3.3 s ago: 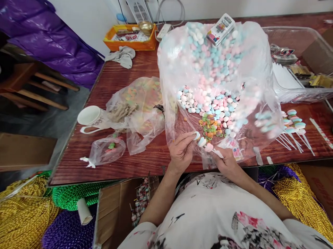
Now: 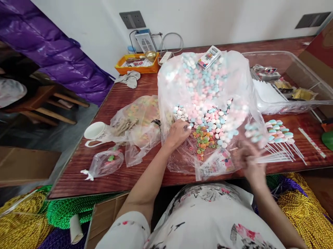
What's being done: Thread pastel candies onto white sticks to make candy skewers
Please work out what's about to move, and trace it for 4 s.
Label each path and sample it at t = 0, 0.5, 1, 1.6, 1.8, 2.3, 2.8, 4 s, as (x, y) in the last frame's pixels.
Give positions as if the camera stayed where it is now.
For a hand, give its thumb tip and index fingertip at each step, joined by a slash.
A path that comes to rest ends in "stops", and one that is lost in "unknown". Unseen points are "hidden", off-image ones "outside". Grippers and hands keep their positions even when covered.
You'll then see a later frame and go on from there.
bunch of white sticks: (266, 159) (218, 154) (222, 154) (209, 166) (206, 166) (201, 170) (204, 168) (213, 169)
white skewer stick: hidden (214, 150) (213, 150) (199, 154) (198, 154) (192, 161) (196, 164) (198, 161)
white and blue candy: hidden (179, 142) (192, 147) (189, 150) (190, 149) (188, 147) (191, 153) (184, 149)
left hand: (189, 130)/(190, 129) (181, 144)/(182, 143) (193, 152)/(194, 151) (191, 154)/(188, 148) (189, 153)/(189, 149) (185, 156)/(190, 152) (187, 163)/(195, 159) (182, 151)/(184, 146)
right hand: (250, 153)/(242, 141) (215, 157)/(213, 143) (216, 157)/(209, 148) (216, 167)/(201, 154) (214, 168)/(199, 155) (196, 170)/(187, 160) (198, 169)/(190, 167) (210, 171)/(202, 174)

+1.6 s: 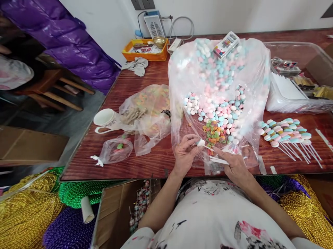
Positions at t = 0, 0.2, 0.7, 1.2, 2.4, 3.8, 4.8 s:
bunch of white sticks: (219, 160) (216, 161) (212, 164) (216, 163) (224, 165) (218, 163) (226, 171)
white skewer stick: (209, 148) (208, 148) (203, 154) (207, 158) (209, 155) (210, 153) (212, 158)
white and blue candy: (201, 143) (202, 143) (201, 140) (203, 146) (196, 142) (201, 146) (207, 151)
left hand: (203, 148)/(200, 141) (201, 146)/(201, 142) (196, 149)/(203, 146) (199, 157)/(208, 153) (194, 144)/(195, 139) (198, 147)/(197, 142) (207, 159)/(209, 154)
right hand: (227, 162)/(212, 149) (225, 163)/(210, 149) (207, 164)/(198, 154) (210, 163)/(200, 160) (221, 166)/(212, 168) (219, 166)/(209, 156) (219, 169)/(210, 160)

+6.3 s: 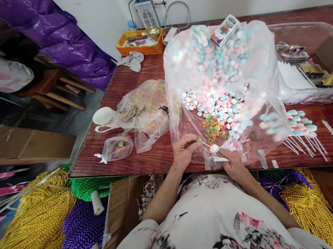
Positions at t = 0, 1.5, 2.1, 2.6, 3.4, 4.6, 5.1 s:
bunch of white sticks: (221, 159) (216, 162) (222, 163) (254, 146) (240, 141) (217, 160) (218, 159)
white skewer stick: (208, 145) (207, 149) (206, 149) (236, 138) (227, 135) (206, 148) (206, 147)
white and blue candy: (214, 149) (212, 150) (213, 152) (236, 139) (229, 138) (213, 151) (213, 151)
yellow-green candy ring: (199, 140) (200, 147) (210, 151) (236, 137) (227, 136) (209, 149) (209, 149)
left hand: (201, 145)/(198, 140) (198, 147)/(197, 140) (210, 152)/(212, 150) (201, 118)/(203, 117) (190, 110)/(192, 114) (199, 142)/(194, 134) (200, 143)/(194, 137)
right hand: (224, 157)/(213, 154) (224, 160)/(212, 154) (217, 158)/(209, 158) (233, 143)/(230, 150) (230, 144)/(229, 151) (223, 162)/(211, 159) (224, 162)/(213, 161)

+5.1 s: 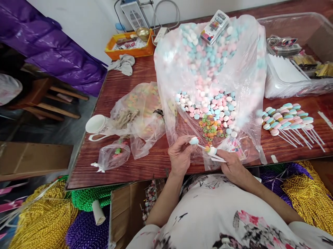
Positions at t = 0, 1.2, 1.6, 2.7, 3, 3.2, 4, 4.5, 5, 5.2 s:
bunch of white sticks: (217, 159) (219, 157) (220, 161) (235, 148) (239, 145) (230, 149) (221, 159) (223, 163) (237, 150) (233, 151)
white skewer stick: (204, 147) (206, 150) (205, 150) (222, 141) (227, 139) (220, 141) (213, 149) (214, 151) (225, 141) (222, 142)
white and blue candy: (212, 151) (209, 152) (206, 153) (223, 143) (228, 140) (222, 142) (216, 149) (216, 152) (226, 143) (223, 144)
blue and white candy: (194, 141) (199, 142) (199, 140) (220, 136) (224, 136) (217, 138) (209, 147) (212, 150) (223, 139) (220, 140)
orange-yellow candy ring: hidden hidden hidden hidden hidden (204, 128) (204, 147) (209, 148) (221, 136) (218, 137)
left hand: (198, 145)/(191, 139) (198, 150)/(201, 149) (198, 150)/(203, 147) (199, 123)/(202, 120) (200, 125)/(202, 126) (201, 129)/(200, 127) (200, 151)/(200, 141) (207, 151)/(214, 146) (204, 128)/(208, 125) (200, 120)/(201, 119)
right hand: (223, 161)/(212, 161) (214, 158)/(211, 164) (210, 160)/(210, 168) unknown

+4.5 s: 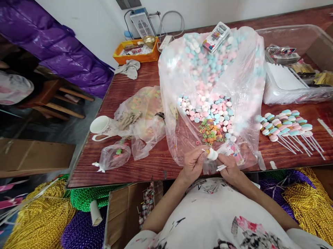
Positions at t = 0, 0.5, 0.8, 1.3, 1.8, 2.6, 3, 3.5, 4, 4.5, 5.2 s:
bunch of white sticks: (221, 167) (236, 155) (232, 155) (228, 156) (229, 157) (218, 163) (214, 159) (218, 160) (215, 168) (210, 163) hidden
white skewer stick: (212, 155) (224, 145) (221, 146) (218, 147) (218, 148) (211, 150) (210, 150) (211, 149) (205, 153) (206, 151) hidden
white and blue candy: (214, 156) (225, 147) (222, 148) (219, 149) (220, 150) (214, 152) (212, 151) (214, 151) (208, 156) (209, 152) hidden
blue and white candy: (211, 154) (222, 143) (219, 144) (216, 145) (216, 147) (208, 149) (207, 148) (207, 147) (203, 150) (203, 149) hidden
orange-yellow candy ring: (207, 152) (221, 140) (217, 141) (212, 142) (213, 144) (204, 147) (203, 146) (203, 145) (200, 146) (200, 147) hidden
left hand: (206, 154)/(213, 150) (204, 132)/(208, 129) (200, 124)/(201, 123) (189, 112)/(191, 110) (193, 119)/(197, 120) (195, 146)/(190, 138) (195, 145)/(194, 140) (195, 148)/(203, 143) (194, 149)/(199, 142) (191, 147)/(186, 134) (188, 141)/(187, 131)
right hand: (217, 161)/(215, 167) (223, 153)/(219, 155) (222, 154)/(219, 157) (222, 155)/(220, 160) (222, 158)/(218, 160) (219, 159)/(215, 163) (221, 162)/(215, 162) (222, 163)/(213, 161) (214, 167)/(210, 171) (218, 164)/(206, 157) unknown

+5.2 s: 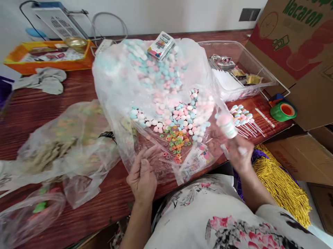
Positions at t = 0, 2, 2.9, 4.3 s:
bunch of white sticks: hidden hidden (193, 151) (186, 169)
white skewer stick: hidden hidden (184, 148) (172, 165)
pink candy: hidden (158, 141) hidden (151, 161)
left hand: (147, 161)/(145, 150) (149, 139)/(153, 137) (161, 143)/(164, 138) (153, 164)/(150, 157)

